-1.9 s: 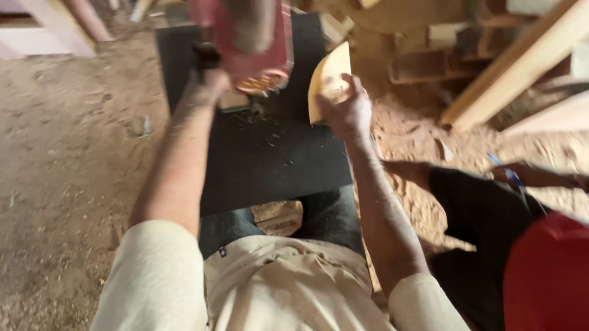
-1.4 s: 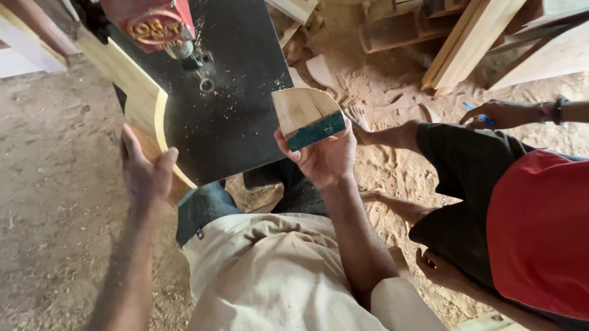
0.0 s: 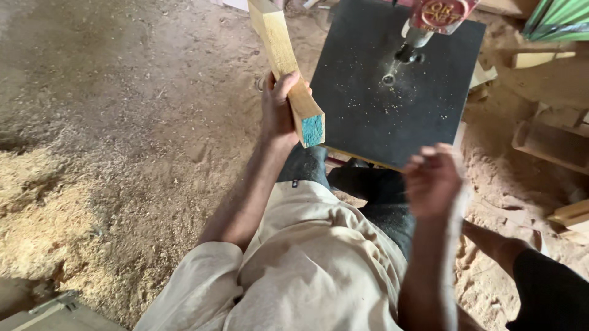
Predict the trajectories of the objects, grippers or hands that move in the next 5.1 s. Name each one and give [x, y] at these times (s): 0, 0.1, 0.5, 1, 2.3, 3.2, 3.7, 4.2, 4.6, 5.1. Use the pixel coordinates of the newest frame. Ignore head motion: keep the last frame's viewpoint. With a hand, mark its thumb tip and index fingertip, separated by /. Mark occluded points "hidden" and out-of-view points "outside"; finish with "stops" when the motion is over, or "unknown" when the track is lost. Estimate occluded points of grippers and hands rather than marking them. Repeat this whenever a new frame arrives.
long curved wooden piece with teal end: [284, 64] [278, 63] [284, 57] [420, 44] outside hidden hidden hidden hidden hidden
wide wooden plank with pencil markings: hidden hidden hidden hidden hidden [366, 321] outside [400, 248] [396, 152] [356, 142]
left hand: [293, 71]/[291, 70] [288, 73]/[286, 71] [301, 89]/[272, 55] [387, 139]/[368, 71] [371, 149]/[377, 117] [436, 173]/[450, 139] [409, 177]/[422, 148] [350, 174]/[344, 145] [326, 151]/[304, 123] [316, 101]/[290, 90]
right hand: [446, 150]/[439, 150] [396, 150]/[393, 149] [313, 163]/[326, 137] [346, 180]/[376, 151] [489, 236]/[493, 216] outside outside unknown

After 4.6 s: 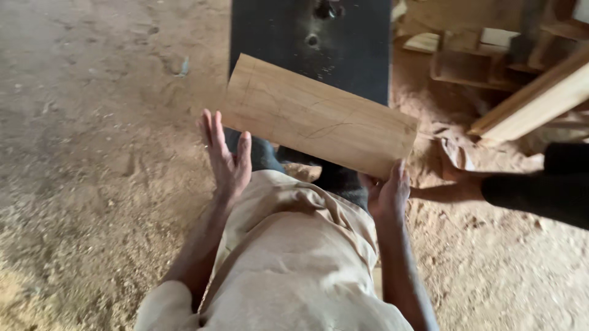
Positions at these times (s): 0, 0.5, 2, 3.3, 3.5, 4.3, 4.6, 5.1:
wide wooden plank with pencil markings: [318, 116] [278, 117] [315, 156] [322, 155] [324, 154] [322, 152] [326, 150] [321, 149]
left hand: [248, 135]/[215, 112] [222, 83]/[190, 76] [298, 35]/[294, 21] [297, 38]/[295, 25] [297, 39]/[295, 22] [295, 38]/[292, 23] [295, 40]/[295, 17] [292, 44]/[294, 20]
right hand: [401, 165]/[389, 160] [358, 173]/[370, 161] [340, 223]/[351, 200] [356, 223]/[362, 207] [358, 223]/[365, 207] [356, 218]/[361, 204] [364, 215]/[367, 201] [355, 211]/[358, 198]

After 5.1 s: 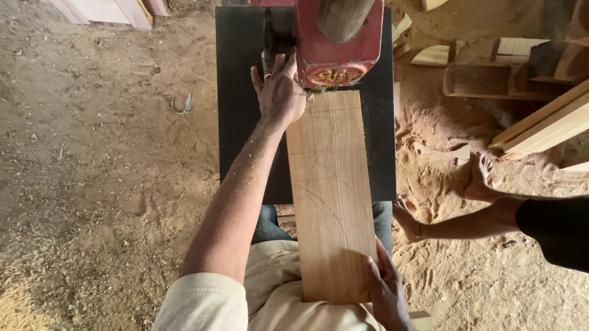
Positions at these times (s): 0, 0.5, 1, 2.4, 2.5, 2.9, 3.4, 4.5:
wide wooden plank with pencil markings: [330, 193] [334, 190] [333, 191] [331, 184] [331, 184] [330, 185] [332, 183] [332, 178]
left hand: [293, 77]/[295, 49] [305, 88]/[294, 50] [304, 91]/[293, 52] [293, 67]/[293, 49] [292, 68]/[292, 51] [305, 77]/[292, 39] [309, 85]/[288, 42] [305, 69]/[289, 38]
right hand: [368, 259]/[371, 238] [376, 259]/[375, 238] [377, 258]/[376, 236] [371, 254]/[372, 232] [372, 254]/[373, 232] [369, 255]/[371, 232] [377, 254]/[376, 230] [373, 248]/[374, 225]

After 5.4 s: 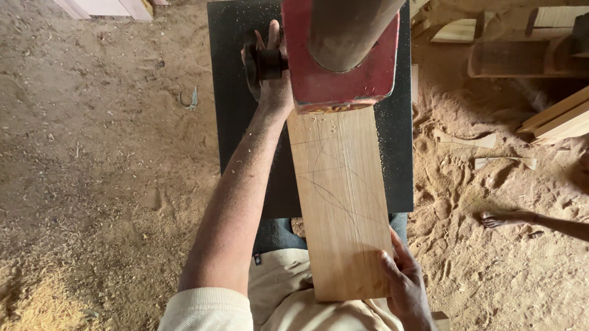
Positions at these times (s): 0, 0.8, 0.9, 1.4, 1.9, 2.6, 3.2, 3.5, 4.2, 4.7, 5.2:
wide wooden plank with pencil markings: [338, 180] [338, 178] [340, 177] [342, 174] [336, 172] [337, 170] [338, 168] [338, 166] [338, 163] stops
left hand: [301, 54]/[293, 28] [303, 54]/[294, 24] [305, 55]/[294, 26] [302, 53]/[296, 24] [297, 49]/[292, 22] [305, 49]/[290, 23] [304, 50]/[288, 16] [304, 51]/[287, 17] [309, 45]/[290, 10] [298, 42]/[282, 16] [305, 45]/[285, 12]
right hand: [383, 255]/[385, 228] [385, 253]/[386, 228] [389, 251]/[390, 226] [393, 247]/[391, 229] [388, 247]/[384, 231] [386, 248]/[383, 231] [389, 244]/[387, 229] [388, 242]/[386, 227] [388, 239]/[386, 224] stops

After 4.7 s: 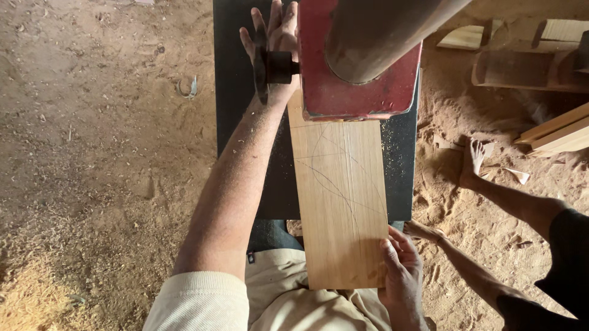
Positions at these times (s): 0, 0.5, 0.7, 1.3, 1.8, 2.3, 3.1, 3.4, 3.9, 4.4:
wide wooden plank with pencil markings: [338, 162] [338, 160] [340, 159] [340, 156] [339, 154] [343, 155] [341, 144] stops
left hand: [306, 33]/[290, 4] [313, 37]/[294, 0] [315, 36]/outside [314, 31]/outside [317, 30]/outside [293, 45]/[288, 22] [298, 38]/[284, 3] [300, 39]/[286, 4] [304, 34]/outside [293, 29]/[281, 4]
right hand: [386, 243]/[385, 228] [386, 241]/[385, 226] [388, 239]/[386, 225] [388, 237]/[388, 227] [388, 235]/[386, 226] [391, 230]/[389, 221] [395, 226]/[399, 218] [402, 222]/[404, 217] [405, 220]/[404, 215] [405, 219]/[403, 213]

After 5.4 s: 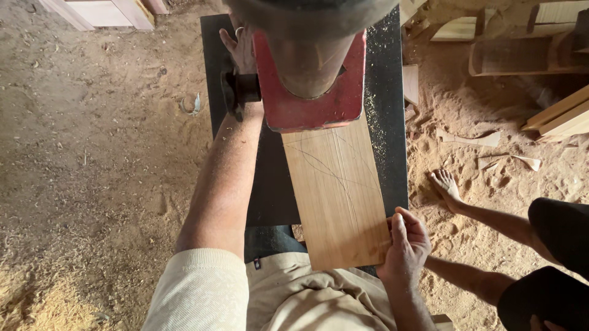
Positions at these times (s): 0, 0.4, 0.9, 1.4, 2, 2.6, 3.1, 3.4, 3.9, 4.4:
wide wooden plank with pencil markings: [327, 141] [326, 139] [327, 139] [326, 137] [319, 136] [313, 156] [314, 159] [309, 162] [306, 157] [291, 159]
left hand: [279, 39]/[262, 16] [278, 28]/[263, 6] [284, 31]/[264, 7] [290, 33]/[265, 7] [270, 28]/outside [312, 247]/[297, 225] [288, 247]/[277, 224] [270, 241]/[262, 215] [251, 230]/[244, 212] [228, 212]/[224, 198]
right hand: [399, 218]/[398, 211] [396, 217]/[396, 211] [395, 218]/[395, 212] [389, 220]/[390, 213] [390, 219]/[388, 211] [312, 84]/[311, 64] [331, 91]/[334, 78] [333, 92]/[338, 81] [343, 96]/[348, 90] [337, 91]/[345, 85]

